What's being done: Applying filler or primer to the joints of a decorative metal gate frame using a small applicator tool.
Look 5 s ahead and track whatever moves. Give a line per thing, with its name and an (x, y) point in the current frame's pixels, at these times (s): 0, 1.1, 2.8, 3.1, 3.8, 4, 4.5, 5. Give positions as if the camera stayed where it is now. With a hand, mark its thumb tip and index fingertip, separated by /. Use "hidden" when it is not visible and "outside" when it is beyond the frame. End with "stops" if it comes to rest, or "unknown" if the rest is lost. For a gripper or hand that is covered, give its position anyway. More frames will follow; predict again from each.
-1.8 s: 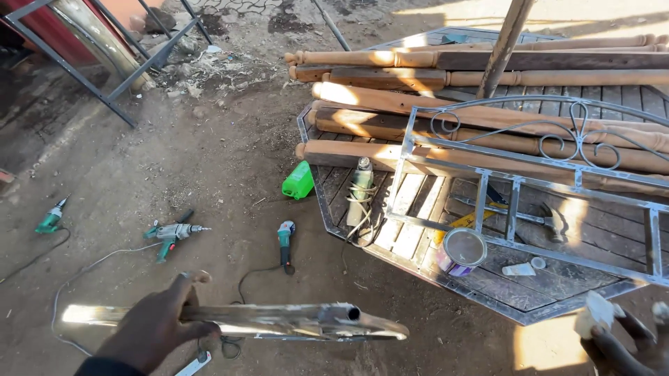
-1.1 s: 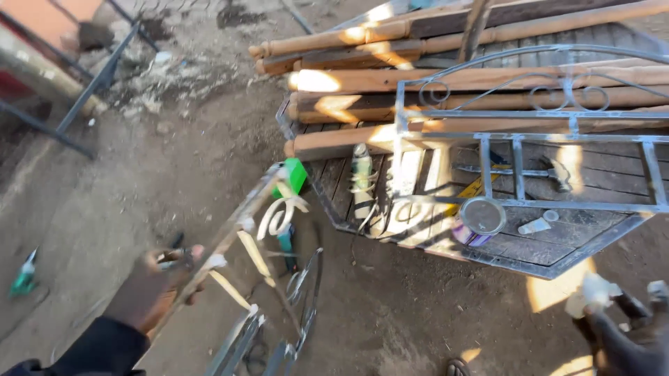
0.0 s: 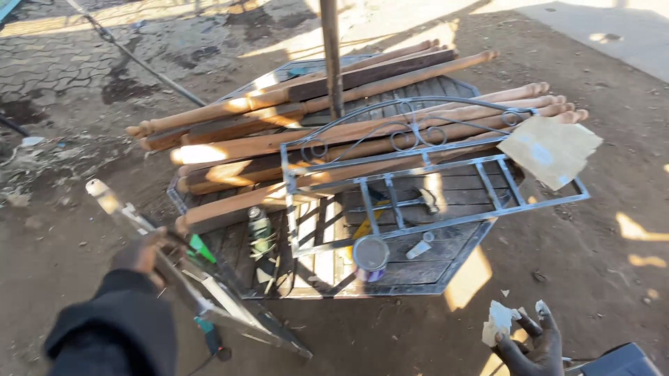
rusty scrollwork metal frame: (204, 287) (189, 263) (182, 264) stops
purple filler can: (370, 258) (370, 258) (279, 220) (220, 231) (217, 239) stops
round can lid: (370, 253) (370, 253) (272, 216) (217, 225) (213, 234) stops
small flat filler applicator: (498, 323) (478, 211) hidden (365, 166) (315, 175) (313, 187) (297, 228) (299, 230)
left hand: (166, 224)/(171, 235) (174, 219)/(146, 232) (285, 215)/(260, 215) (237, 222)/(198, 225) (320, 195)/(324, 197) (318, 202)/(321, 202) (301, 235)/(304, 237) (302, 239)/(306, 238)
right hand: (502, 339)/(541, 308) (482, 220)/(503, 192) unknown

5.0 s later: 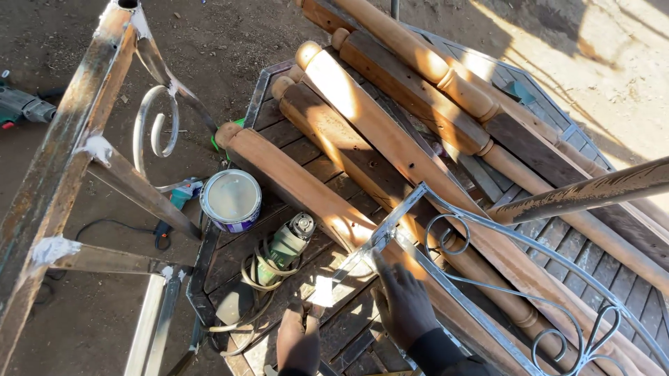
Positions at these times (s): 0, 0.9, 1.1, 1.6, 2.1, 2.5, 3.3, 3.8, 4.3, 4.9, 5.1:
small flat filler applicator: (321, 294) (316, 285) (316, 284) (313, 287) (311, 285) (311, 285) (308, 284) (356, 284) (367, 299) (335, 251) (330, 255)
left hand: (311, 313)/(317, 310) (308, 298)/(312, 300) (307, 299)/(311, 304) (305, 299)/(307, 303) (303, 297)/(306, 303) (303, 298)/(307, 303) (300, 300)/(303, 303) (342, 300)/(344, 305) (349, 298)/(356, 304) (328, 263)/(334, 275) (316, 267)/(320, 269)
right hand: (372, 293)/(375, 253) (379, 281)/(373, 254) (379, 278)/(381, 250) (377, 285)/(366, 262) (382, 262)/(398, 231) (388, 257)/(385, 233) (376, 269)/(371, 249) (383, 288)/(365, 257) (403, 305)/(384, 281) (410, 313)/(398, 283) (401, 288)/(405, 249)

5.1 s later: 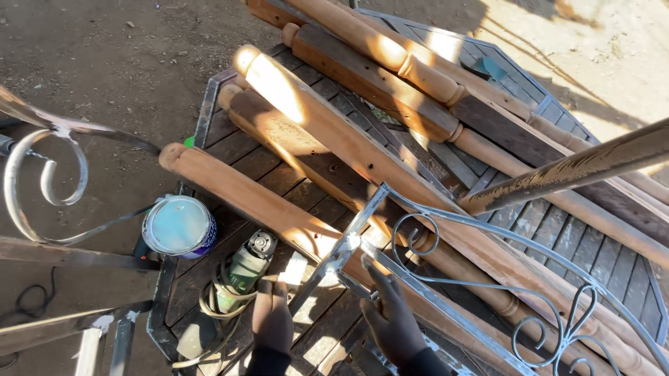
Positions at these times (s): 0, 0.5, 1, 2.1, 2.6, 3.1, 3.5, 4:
small flat filler applicator: (294, 270) (290, 278) (292, 278) (286, 279) (328, 342) outside outside outside
left hand: (278, 286)/(284, 286) (276, 295)/(282, 300) (276, 293)/(284, 296) (270, 295)/(274, 300) (307, 343)/(306, 342) outside outside outside
right hand: (361, 302)/(365, 259) (341, 281)/(344, 256) (357, 273)/(358, 241) (328, 293)/(329, 262) outside outside outside outside

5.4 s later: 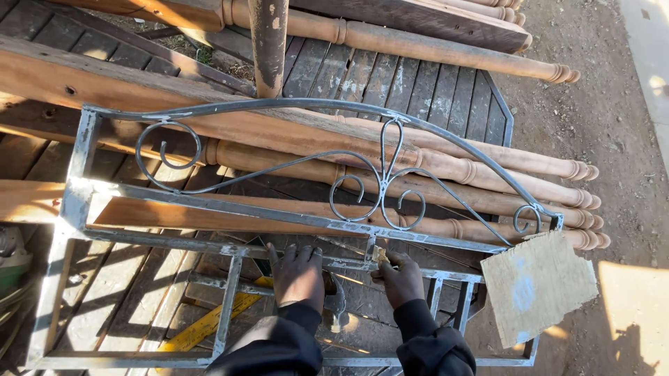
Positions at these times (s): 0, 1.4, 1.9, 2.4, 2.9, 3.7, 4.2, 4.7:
small flat filler applicator: (380, 258) (271, 304) (272, 305) (266, 306) (261, 311) (248, 319) (237, 325) (237, 322)
left hand: (309, 266)/(318, 255) (274, 303)/(276, 312) (276, 306)/(280, 312) (269, 306)/(273, 319) (263, 311)/(268, 320) (251, 318)/(254, 323) (240, 325)/(244, 331) (238, 324)/(240, 325)
right hand: (381, 261)/(374, 253) (384, 250)/(373, 238) (376, 254)/(365, 242) (375, 255)/(363, 247) (397, 257)/(395, 233) (365, 266)/(360, 236) (370, 264)/(380, 232) (367, 267)/(370, 233)

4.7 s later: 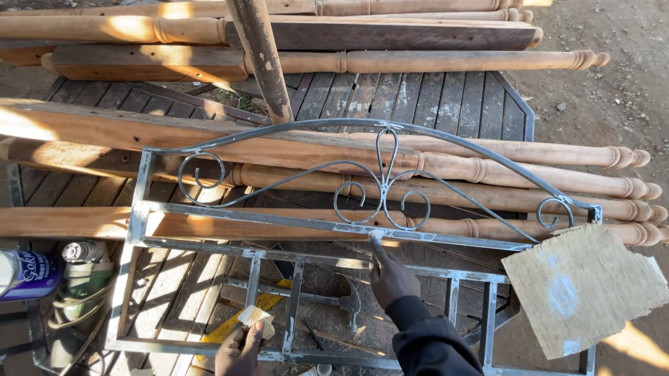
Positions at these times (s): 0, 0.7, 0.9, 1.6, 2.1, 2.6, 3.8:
small flat filler applicator: (256, 320) (252, 324) (257, 323) (246, 329) (235, 335) (231, 340) (232, 343)
left hand: (257, 320)/(260, 323) (254, 323)/(255, 323) (258, 322)/(261, 328) (251, 332)/(253, 345) (238, 338)/(241, 350) (234, 340)/(238, 343) (235, 347)/(239, 354)
right hand: (370, 266)/(370, 234) (373, 263)/(386, 232) (376, 262)/(382, 229) (373, 263)/(379, 234) (377, 263)/(385, 234) (377, 269)/(384, 237) (372, 264)/(379, 233)

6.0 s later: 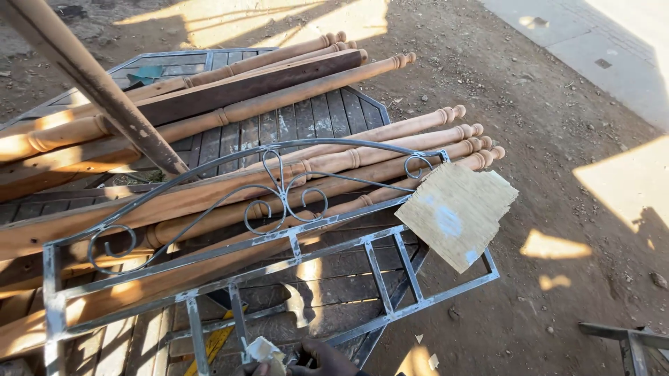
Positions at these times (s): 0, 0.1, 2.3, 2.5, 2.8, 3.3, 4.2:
purple filler can: hidden hidden hidden outside outside (327, 304) (324, 300)
round can lid: hidden hidden hidden outside outside (313, 299) (278, 316)
small flat filler applicator: hidden (274, 354) (367, 364) (353, 358) (346, 374) (392, 333) (381, 260)
right hand: (290, 369)/(299, 365) outside/(289, 366) (371, 372)/(372, 371) (355, 366)/(357, 366) outside (398, 345)/(403, 348) (387, 261)/(395, 265)

